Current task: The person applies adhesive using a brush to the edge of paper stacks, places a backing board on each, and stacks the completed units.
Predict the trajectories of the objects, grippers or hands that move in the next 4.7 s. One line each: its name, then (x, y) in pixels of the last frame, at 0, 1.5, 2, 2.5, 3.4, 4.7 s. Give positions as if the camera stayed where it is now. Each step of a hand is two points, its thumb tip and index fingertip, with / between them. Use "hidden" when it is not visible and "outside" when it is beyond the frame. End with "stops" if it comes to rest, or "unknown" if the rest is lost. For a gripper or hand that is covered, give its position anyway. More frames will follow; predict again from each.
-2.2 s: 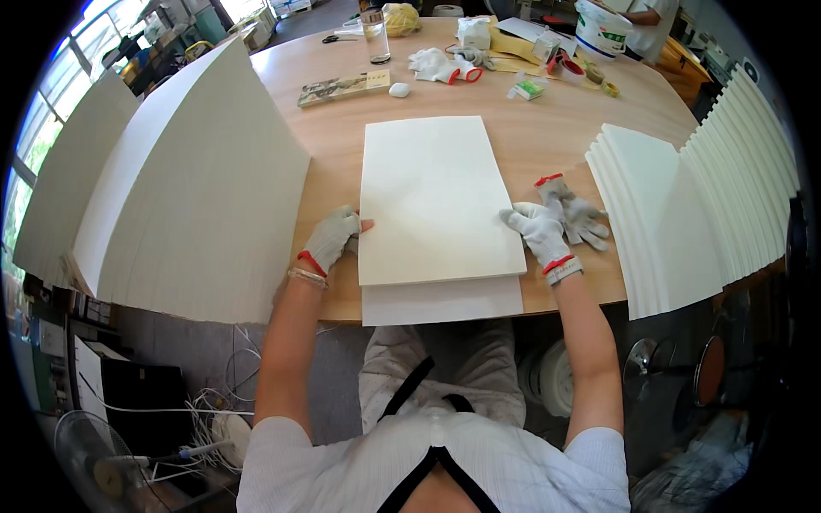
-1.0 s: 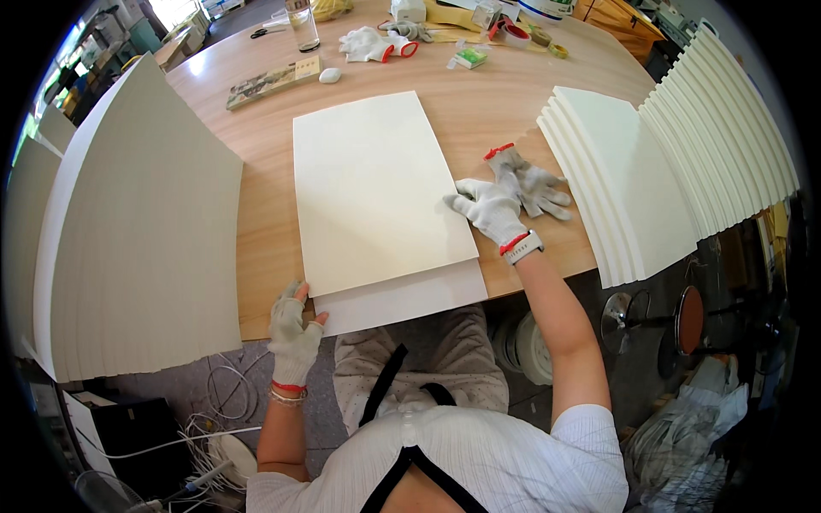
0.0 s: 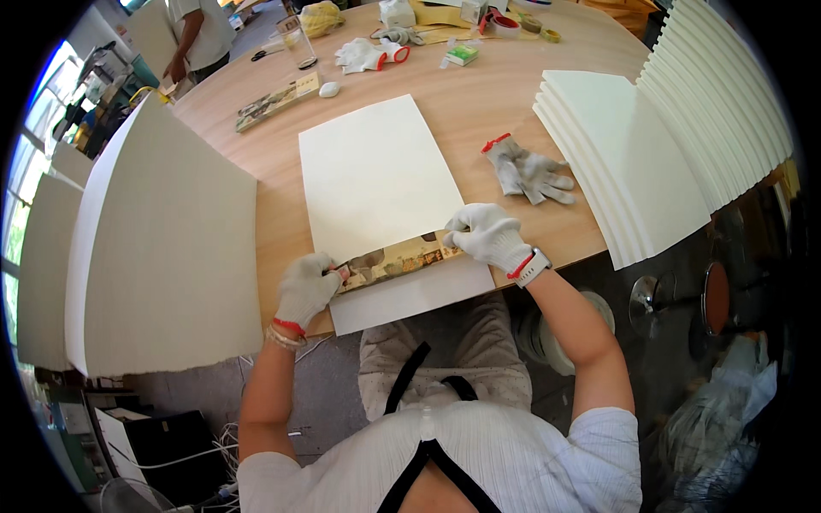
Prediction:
white paper pad: (378, 180) (375, 178) (346, 179) (104, 213) (80, 226) (80, 226)
white paper pad: (622, 151) (622, 151) (622, 151) (622, 151) (622, 151) (632, 127)
printed binding strip: (395, 260) (394, 246) (343, 243) (77, 408) (50, 408) hidden
left hand: (343, 273)/(332, 276) (381, 283)/(401, 288) (325, 248)/(335, 260) (69, 370)/(63, 332) (168, 423)/(117, 405) (569, 112)/(583, 120)
right hand: (450, 238)/(458, 237) (441, 185)/(449, 183) (412, 143)/(402, 142) (191, 78)/(186, 67) (417, 179)/(409, 174) (646, 243)/(615, 221)

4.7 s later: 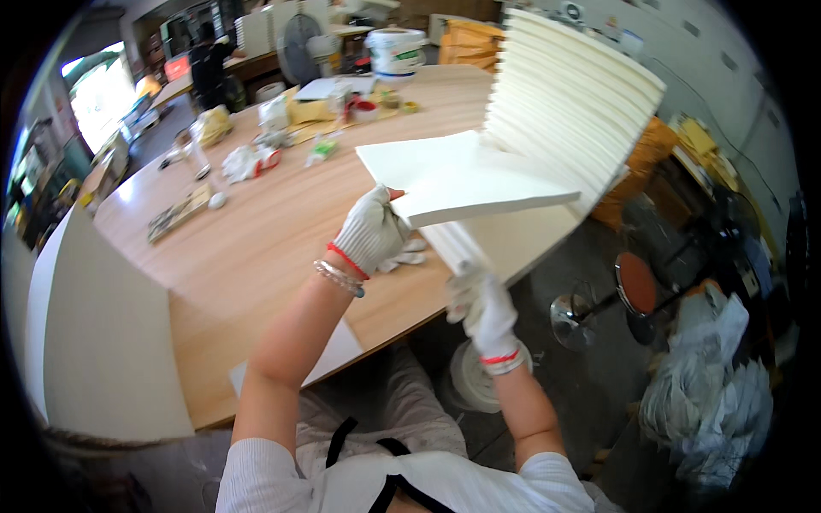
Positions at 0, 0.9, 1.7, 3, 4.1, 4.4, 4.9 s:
white paper pad: (462, 177) (263, 289) (263, 291) (252, 279) (249, 284) (246, 281) (69, 300)
printed binding strip: (331, 353) (331, 353) (331, 353) (289, 339) (279, 337) (262, 341) (82, 402)
left hand: (394, 187)/(409, 189) (225, 334)/(223, 336) (254, 400)/(228, 371) (255, 345)/(302, 326) (255, 363)/(296, 369) (242, 344)/(248, 358) (75, 414)/(60, 377)
right hand: (495, 275)/(463, 266) (318, 273)/(319, 273) (317, 278)/(325, 274) (272, 365)/(265, 361) (303, 274)/(309, 282) (295, 242)/(293, 248) (157, 195)/(149, 185)

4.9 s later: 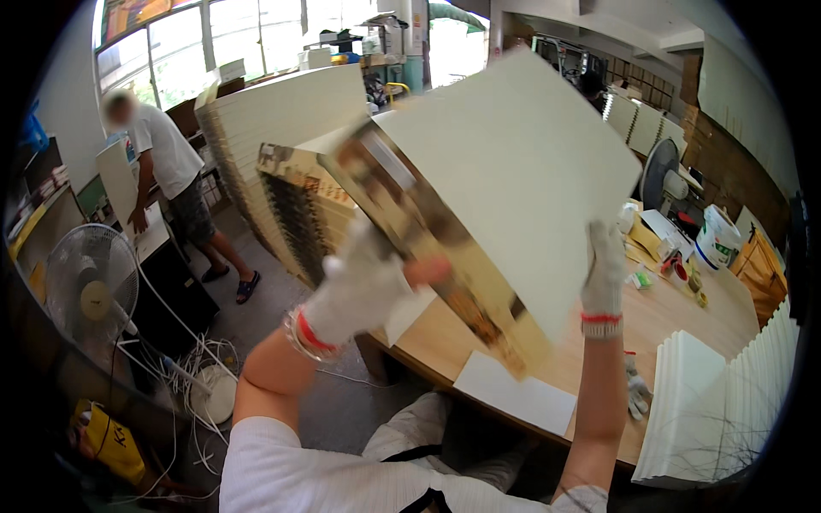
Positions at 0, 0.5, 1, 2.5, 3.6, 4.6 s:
white paper pad: (494, 192) (376, 139) (419, 133) stops
white paper pad: (693, 404) (693, 404) (693, 404) (718, 391) (540, 330) (541, 330)
printed binding strip: (436, 250) (319, 175) (337, 154) stops
left hand: (422, 245)/(417, 207) (284, 160)/(272, 158) (264, 150)/(253, 140) (696, 377)/(697, 379) (490, 321)/(480, 320) (452, 383)/(463, 345)
right hand: (597, 220)/(588, 204) (441, 130)/(459, 159) (564, 302)/(550, 301) (630, 452)/(634, 453) (581, 360)/(580, 357) (579, 366)/(583, 371)

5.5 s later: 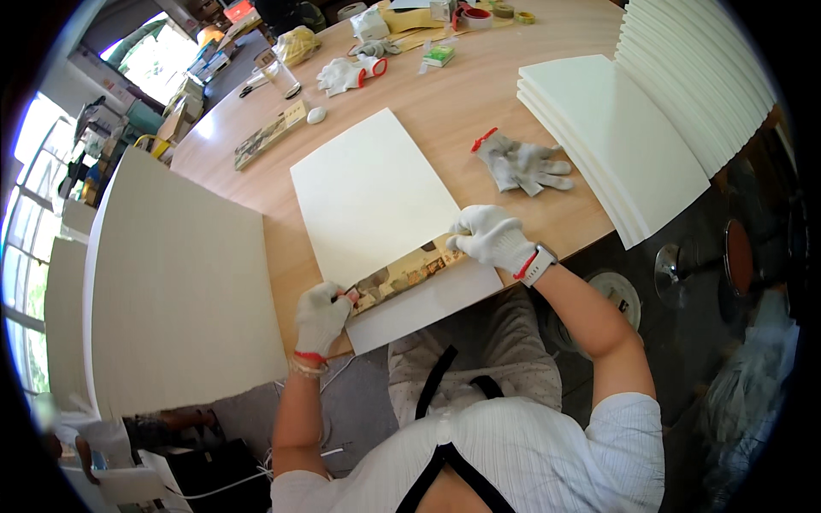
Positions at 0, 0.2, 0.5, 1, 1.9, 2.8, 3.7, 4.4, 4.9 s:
white paper pad: (375, 205) (375, 205) (375, 205) (375, 205) (367, 205) (80, 279) stops
printed binding strip: (404, 272) (401, 275) (374, 288) (421, 263) (378, 279) (99, 354) (88, 382) hidden hidden
printed binding strip: (426, 305) (426, 305) (426, 305) (426, 305) (426, 305) (426, 305) (411, 297) (379, 306) (379, 306)
left hand: (353, 296)/(345, 301) (350, 287)/(337, 243) (367, 274)/(425, 241) (375, 273)/(429, 255) (358, 282)/(368, 300) (72, 380)/(73, 387) (375, 341)/(356, 294) (566, 179)/(569, 174) (606, 158)/(609, 169)
right hand: (451, 243)/(461, 234) (450, 228)/(458, 218) (402, 270)/(396, 266) (361, 324)/(365, 316) (420, 167)/(419, 184) (98, 213)/(101, 196) (495, 298)/(454, 241) (573, 273)/(582, 243) (601, 283)/(607, 258)

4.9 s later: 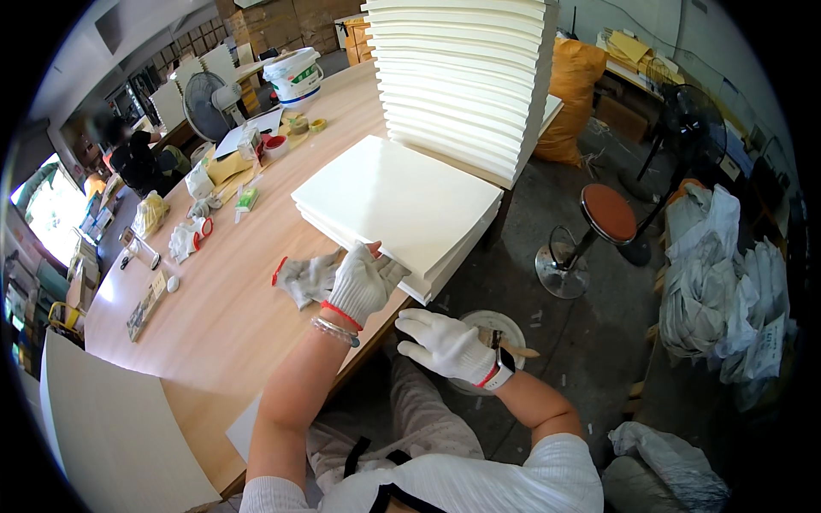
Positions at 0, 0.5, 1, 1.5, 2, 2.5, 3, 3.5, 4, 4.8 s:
white paper pad: (398, 199) (399, 197) (403, 192) (397, 189) (323, 217) (236, 351) (232, 354) (234, 353) (235, 353) (211, 351)
printed binding strip: (244, 430) (244, 430) (244, 430) (244, 430) (244, 430) (244, 430) (244, 430) (244, 430) (244, 430) (274, 412)
left hand: (374, 240)/(389, 244) (374, 222)/(394, 223) (375, 227)/(386, 227) (368, 221)/(371, 222) (256, 247)/(271, 243) (217, 393)/(218, 385) (219, 394)/(220, 399) (258, 452)/(231, 436) (260, 455)/(235, 438) (269, 451)/(244, 409)
right hand: (405, 347)/(403, 324) (439, 317)/(447, 308) (477, 232)/(478, 230) (479, 289)/(460, 291) (413, 243)/(381, 254) (279, 320)/(285, 323) (279, 326)/(283, 323) (280, 327)/(291, 324) (282, 330)/(295, 325) (282, 358)/(294, 355)

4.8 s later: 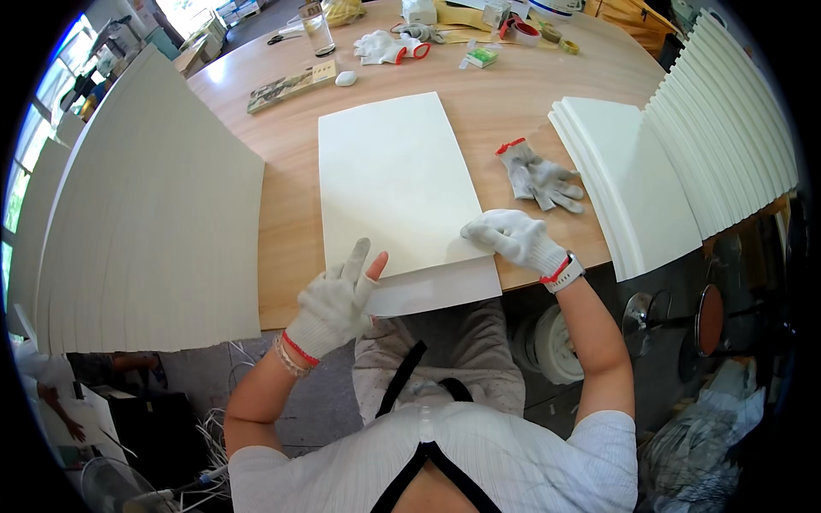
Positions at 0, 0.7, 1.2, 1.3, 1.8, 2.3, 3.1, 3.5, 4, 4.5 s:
white paper pad: (398, 186) (398, 186) (398, 186) (398, 186) (398, 186) (387, 182) (69, 136) (85, 179) (92, 137) (92, 137)
printed binding strip: (430, 286) (405, 253) (416, 254) (416, 256) (408, 255) (383, 254) (35, 286) (61, 277) (33, 286) hidden
left hand: (367, 316)/(381, 258) (349, 262)/(339, 255) (374, 251)/(437, 241) (377, 249)/(437, 242) (366, 255)/(425, 238) (357, 257)/(364, 276) unknown
right hand: (474, 233)/(473, 235) (468, 235)/(470, 235) (349, 289)/(350, 283) (335, 292)/(338, 288) (498, 215)/(503, 210) (450, 164)/(440, 174) (121, 54)/(127, 34) (107, 101)/(126, 85) (130, 131)/(95, 136) (597, 275)/(598, 264)

